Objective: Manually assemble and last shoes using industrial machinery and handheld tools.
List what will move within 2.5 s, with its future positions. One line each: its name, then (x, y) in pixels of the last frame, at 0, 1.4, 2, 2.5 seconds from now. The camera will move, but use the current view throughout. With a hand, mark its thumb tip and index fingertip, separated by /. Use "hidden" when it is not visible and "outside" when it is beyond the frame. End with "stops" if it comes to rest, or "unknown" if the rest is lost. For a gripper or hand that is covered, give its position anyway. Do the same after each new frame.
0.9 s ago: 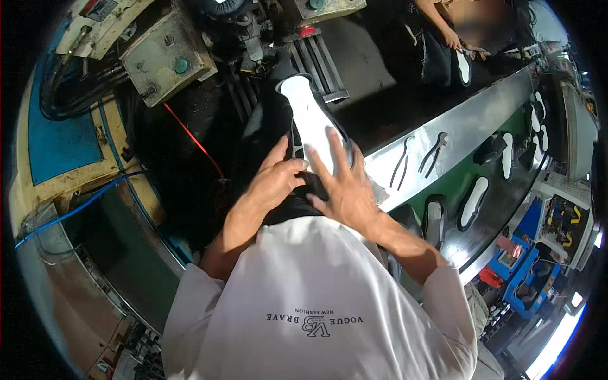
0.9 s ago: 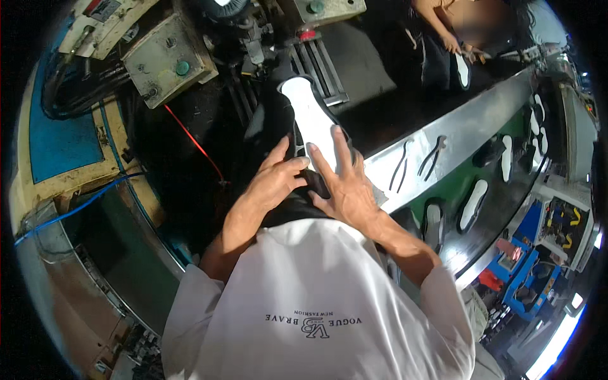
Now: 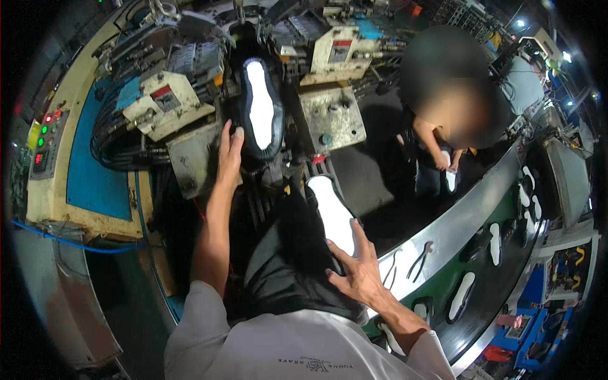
black shoe on last with white insole: (333, 218) (246, 85) (236, 54) hidden
black shoe on last with white insole: (259, 106) (230, 252) (245, 227) (249, 213)
left hand: (227, 125)/(236, 126) (215, 254)/(228, 246) (227, 224)/(242, 226) (241, 233)/(225, 199)
right hand: (330, 274)/(329, 245) (238, 134)/(235, 99) (221, 91)/(224, 69) (245, 153)/(250, 148)

